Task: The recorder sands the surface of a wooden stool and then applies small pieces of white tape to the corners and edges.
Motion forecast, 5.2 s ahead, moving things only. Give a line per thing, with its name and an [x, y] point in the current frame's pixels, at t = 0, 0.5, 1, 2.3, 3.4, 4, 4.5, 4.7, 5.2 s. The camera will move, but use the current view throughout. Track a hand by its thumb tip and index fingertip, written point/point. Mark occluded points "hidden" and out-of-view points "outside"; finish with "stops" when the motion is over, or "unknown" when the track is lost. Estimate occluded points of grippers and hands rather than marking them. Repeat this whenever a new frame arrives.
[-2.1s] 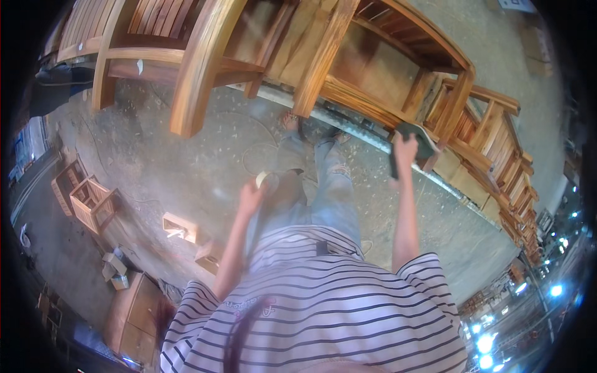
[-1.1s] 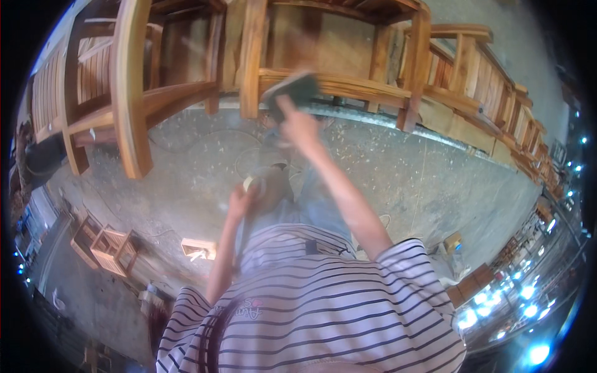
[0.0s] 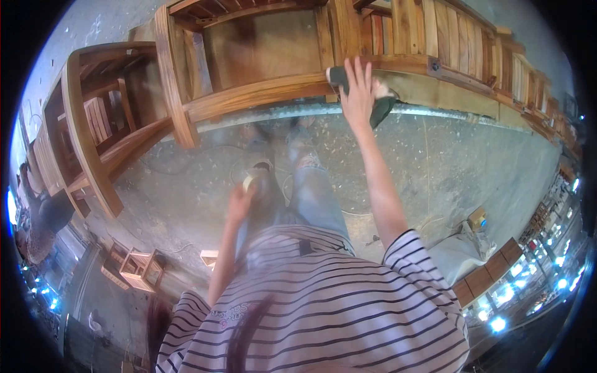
dark green sanding cloth: [362, 93] [366, 118] [355, 96] [170, 103] [463, 53] stops
roll of white masking tape: [248, 183] [268, 170] [277, 159] [159, 143] [328, 180] [230, 75] [246, 61] [255, 54] [284, 34]
wooden stool with slatted shelf: [261, 56] [261, 56] [261, 56] [261, 56] [261, 56] [261, 56] [265, 39] [253, 51] [240, 33]
left hand: [254, 184]/[253, 189] [274, 172]/[270, 180] [281, 163]/[278, 167] [153, 147]/[159, 140] [308, 191]/[315, 157] [257, 225]/[260, 217] [209, 182]/[215, 178] [165, 127]/[172, 126] [124, 97]/[166, 87]
right hand: [345, 95]/[351, 67] [377, 117]/[380, 103] [345, 130]/[352, 106] [171, 136]/[170, 129] [426, 185]/[414, 75] [210, 78]/[218, 68] [180, 73]/[195, 67] [194, 60]/[223, 55] outside/[305, 14]

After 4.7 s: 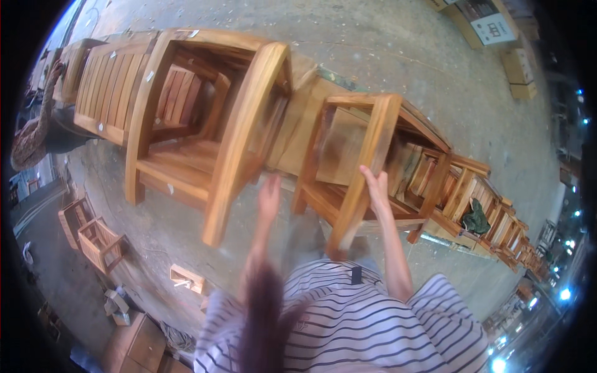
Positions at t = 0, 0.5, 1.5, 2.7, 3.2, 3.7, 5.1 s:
dark green sanding cloth: [476, 218] [476, 218] [469, 212] [402, 287] [448, 190] [390, 257] [364, 144]
roll of white masking tape: [398, 197] [425, 206] [470, 225] [467, 281] [478, 285] [483, 272] [479, 249]
wooden stool with slatted shelf: [373, 170] [398, 178] [409, 194] stops
left hand: [279, 181]/[275, 177] [331, 173]/[343, 180] [479, 364]/[469, 364] [409, 290]/[405, 282] [451, 208]/[453, 199] [398, 278]/[394, 264] [380, 163]/[369, 144]
right hand: [360, 167]/[367, 170] [458, 202]/[438, 200] [462, 216]/[467, 218] [473, 285]/[476, 277] [484, 293]/[487, 284] [490, 281]/[497, 266] [488, 256]/[493, 242]

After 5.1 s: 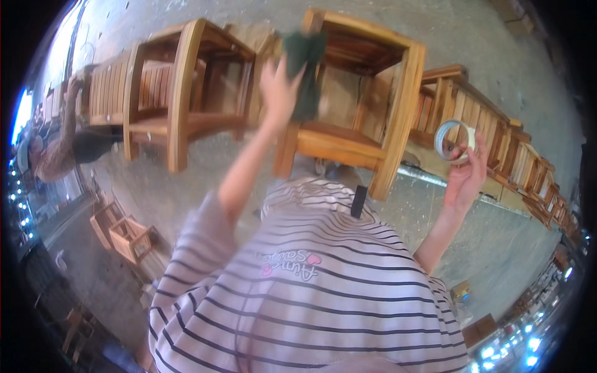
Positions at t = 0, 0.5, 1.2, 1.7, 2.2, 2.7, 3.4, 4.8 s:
dark green sanding cloth: [304, 73] [324, 27] [377, 206] [467, 141] stops
roll of white masking tape: [455, 142] [433, 173] [481, 206] [511, 244] [423, 209] [337, 189] [343, 164] [328, 168]
left hand: [297, 73]/[278, 60] [353, 10]/[338, 5] [399, 209]/[401, 195] [519, 211]/[522, 197] [414, 213]/[420, 203] [327, 188]/[328, 182] [316, 170]/[319, 166] [313, 163]/[313, 151]
right hand: [470, 148]/[475, 131] [444, 181]/[452, 167] [490, 221]/[501, 208] [502, 255]/[523, 245] [412, 226]/[434, 198] [336, 195]/[341, 171] [331, 171]/[333, 165] [327, 160]/[329, 147]

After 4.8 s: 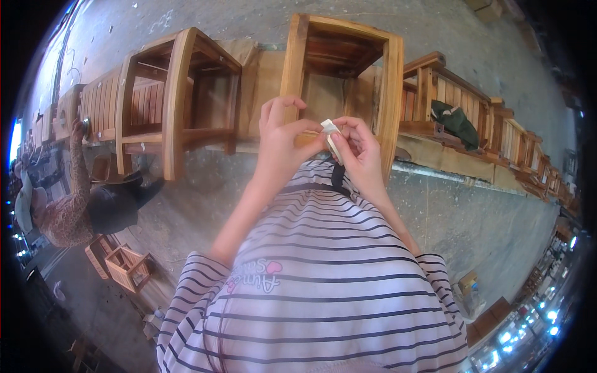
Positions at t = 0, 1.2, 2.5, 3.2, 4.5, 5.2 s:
roll of white masking tape: [334, 145] [336, 144] [345, 182] [393, 206] [417, 206] [420, 210]
small piece of white tape: hidden hidden [289, 130] [283, 154] stops
left hand: [319, 141]/[318, 129] [318, 141]/[315, 127] [284, 137]/[278, 128] [282, 149]/[249, 133] [415, 210]/[415, 207] [407, 207]/[406, 203]
right hand: [332, 137]/[333, 126] [325, 136]/[319, 135] [330, 187]/[331, 185] [385, 208]/[383, 205] [415, 208]/[414, 195] [411, 206]/[408, 202]

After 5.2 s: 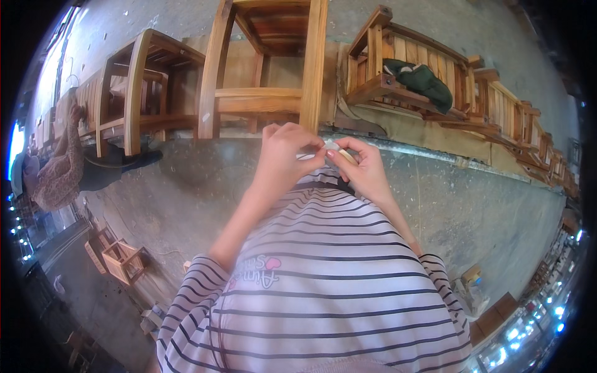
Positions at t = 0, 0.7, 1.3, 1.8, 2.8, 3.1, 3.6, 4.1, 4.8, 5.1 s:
roll of white masking tape: [342, 159] [336, 161] [314, 159] [262, 119] [263, 71] [310, 66] [344, 98] [283, 75] [245, 104] [245, 109]
small piece of white tape: hidden hidden hidden [245, 87] [228, 4] stops
left hand: [321, 154]/[316, 149] [316, 149]/[318, 138] [294, 129]/[295, 122] [246, 101]/[247, 97] [239, 6]/[228, 14] outside outside [276, 58]/[291, 37] [233, 97]/[235, 90] [231, 98]/[235, 89]
right hand: [329, 154]/[328, 151] [323, 147]/[319, 148] [303, 137]/[299, 141] [250, 103]/[248, 108] [257, 63]/[258, 68] [312, 59]/[310, 62] [358, 95]/[356, 90] [284, 74]/[301, 56] [243, 103]/[248, 96] [241, 104]/[246, 101]

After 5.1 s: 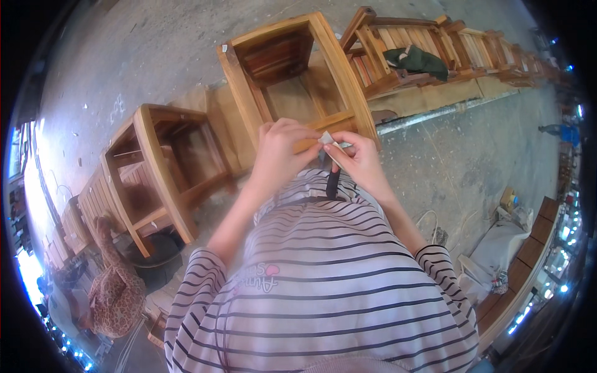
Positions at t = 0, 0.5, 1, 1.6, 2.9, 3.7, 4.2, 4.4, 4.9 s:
roll of white masking tape: [333, 152] [325, 148] [332, 142] [358, 127] [389, 121] [352, 98] [271, 93] [273, 82] [298, 100]
wooden stool with slatted shelf: [294, 86] [294, 86] [294, 86] [294, 86] [294, 86] [291, 93] [292, 91] [288, 89] [277, 113]
small piece of white tape: hidden hidden hidden [352, 101] [317, 35] [315, 34] [315, 34] [315, 34] hidden
left hand: [315, 147]/[315, 137] [316, 145]/[311, 136] [322, 133]/[317, 112] [350, 109]/[344, 104] [315, 38]/[296, 48] [220, 43]/[194, 39] [240, 143]/[258, 141] [239, 138]/[265, 139] [210, 134]/[211, 135]
right hand: [326, 149]/[325, 144] [324, 139]/[323, 135] [325, 118]/[323, 124] [350, 110]/[347, 116] [385, 113]/[385, 117] [361, 84]/[356, 86] [265, 86]/[266, 90] [267, 81]/[266, 85] [313, 78]/[306, 84]

